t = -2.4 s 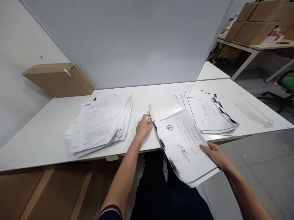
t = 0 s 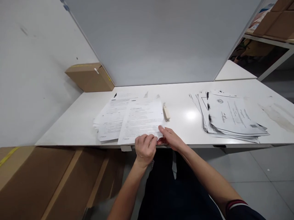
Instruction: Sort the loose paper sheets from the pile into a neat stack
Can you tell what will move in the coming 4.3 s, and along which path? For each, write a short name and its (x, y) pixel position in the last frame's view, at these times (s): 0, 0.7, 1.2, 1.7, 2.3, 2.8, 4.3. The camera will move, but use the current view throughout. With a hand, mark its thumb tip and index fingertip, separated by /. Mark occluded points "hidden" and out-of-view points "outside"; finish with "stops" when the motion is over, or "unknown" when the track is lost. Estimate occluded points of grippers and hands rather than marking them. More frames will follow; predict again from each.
bundle of printed form sheets: (142, 121) (156, 124) (162, 127) (180, 137) (169, 137) (184, 149) (195, 149)
left hand: (153, 140)/(157, 138) (153, 141)/(158, 133) (157, 145)/(165, 136) (168, 166)/(164, 143) (174, 155)/(183, 146) (188, 158)/(181, 139) (169, 126)/(163, 113)
right hand: (159, 128)/(154, 132) (167, 148)/(163, 143) (179, 153)/(175, 143) (194, 143)/(191, 140) (197, 147)/(192, 144) (200, 151)/(201, 141) (214, 149)/(214, 153)

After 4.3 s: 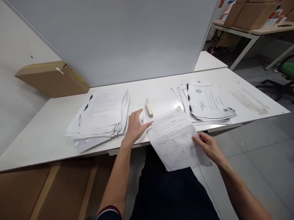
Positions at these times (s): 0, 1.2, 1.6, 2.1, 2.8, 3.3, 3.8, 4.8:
bundle of printed form sheets: (177, 141) (152, 115) (154, 117) (161, 111) (179, 151) (181, 147) (181, 145) (206, 100)
left hand: (150, 123)/(143, 110) (132, 124)/(132, 120) (136, 123)/(136, 120) (137, 119)/(137, 117) (141, 120)/(142, 122) (145, 119)/(147, 110) (144, 121)/(150, 112) (144, 121)/(149, 112)
right hand: (193, 138)/(194, 141) (185, 107)/(182, 107) (187, 112)/(184, 112) (192, 107)/(189, 105) (186, 129)/(185, 132) (186, 128)/(183, 130) (186, 127)/(184, 130) (215, 96)/(219, 101)

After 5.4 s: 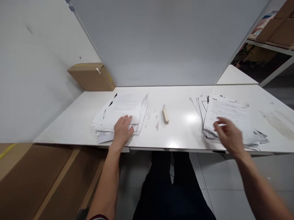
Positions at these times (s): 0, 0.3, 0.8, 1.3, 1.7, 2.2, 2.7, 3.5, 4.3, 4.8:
text sheets with black-smudged edge: (124, 109) (123, 109) (134, 116) (143, 121) (142, 121) (147, 128) (166, 139) (174, 141) (173, 121) (176, 120)
left hand: (131, 126)/(130, 117) (129, 119)/(132, 120) (139, 128)/(139, 127) (147, 135)/(147, 137) (132, 129)/(132, 129) (154, 149)/(157, 145) (148, 152)/(145, 161) (149, 126)/(143, 116) (148, 127)/(147, 125) (150, 127)/(150, 124)
right hand: (214, 124)/(216, 118) (176, 143)/(174, 138) (166, 127)/(161, 133) (157, 125)/(152, 127) (156, 129)/(151, 130) (165, 136)/(159, 138) (186, 149)/(187, 152) (217, 142)/(211, 138) (193, 126)/(191, 121) (195, 130)/(193, 126)

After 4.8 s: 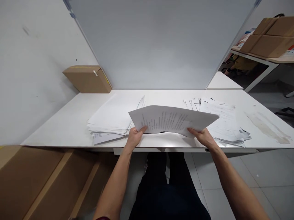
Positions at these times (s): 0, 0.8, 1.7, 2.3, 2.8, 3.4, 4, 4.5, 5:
text sheets with black-smudged edge: (171, 120) (178, 163) (189, 155) (195, 149) (205, 135) (216, 121) stops
bundle of blank white sheets: (111, 113) (111, 113) (111, 113) (111, 113) (111, 113) (111, 113) (115, 113) (125, 117) (127, 117)
left hand: (147, 128)/(147, 125) (149, 131)/(149, 134) (155, 126)/(162, 120) (155, 126)/(161, 118) (155, 126)/(159, 118) (128, 129)/(129, 124) (120, 126)/(122, 124) (134, 129)/(134, 130) (133, 129)/(134, 133)
right hand: (188, 130)/(186, 127) (194, 147)/(193, 154) (203, 150)/(199, 152) (214, 145)/(210, 145) unknown

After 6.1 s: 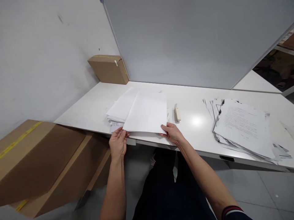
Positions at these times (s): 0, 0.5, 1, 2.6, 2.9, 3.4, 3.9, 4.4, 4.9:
bundle of blank white sheets: (147, 112) (149, 120) (157, 129) (185, 111) (176, 108) (179, 107) (189, 119) (183, 124) (198, 129)
left hand: (126, 130)/(123, 128) (125, 130)/(130, 132) (139, 142)/(139, 144) (160, 113)/(161, 112) (150, 111)/(152, 112) (151, 117)/(146, 113) (154, 122)/(153, 117) (156, 126)/(155, 123) (170, 133)/(170, 129)
right hand: (160, 125)/(161, 126) (165, 133)/(166, 133) (172, 130)/(173, 130) (200, 123)/(195, 117) (196, 128)/(194, 126) (199, 129)/(195, 129) (213, 131)/(209, 133) (208, 134)/(205, 135) (201, 152)/(197, 153)

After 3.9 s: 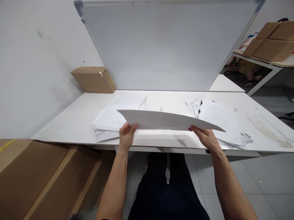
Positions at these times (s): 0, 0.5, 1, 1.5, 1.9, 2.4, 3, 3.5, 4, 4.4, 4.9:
bundle of blank white sheets: (168, 120) (165, 126) (177, 128) (183, 157) (185, 158) (187, 155) (188, 150) (220, 117) (213, 120) stops
blank white sheet: (111, 115) (111, 115) (111, 115) (111, 115) (111, 115) (111, 115) (111, 115) (111, 115) (111, 115) (111, 115) (118, 111)
left hand: (138, 126)/(137, 122) (142, 130)/(141, 128) (154, 135)/(155, 132) (166, 149)/(168, 149) (165, 148)/(165, 157) (158, 127)/(160, 122) (156, 127)/(164, 121) (159, 125)/(162, 118) (139, 131)/(140, 127) (128, 128)/(127, 126) (122, 125)/(123, 126)
right hand: (191, 129)/(189, 131) (189, 132)/(187, 134) (184, 150)/(182, 151) (201, 158)/(195, 156) (200, 152)/(197, 152) (201, 149)/(198, 148) (203, 146)/(200, 146) (237, 122)/(238, 125) (234, 122)/(238, 116) (179, 136)/(177, 131) (163, 139)/(160, 136)

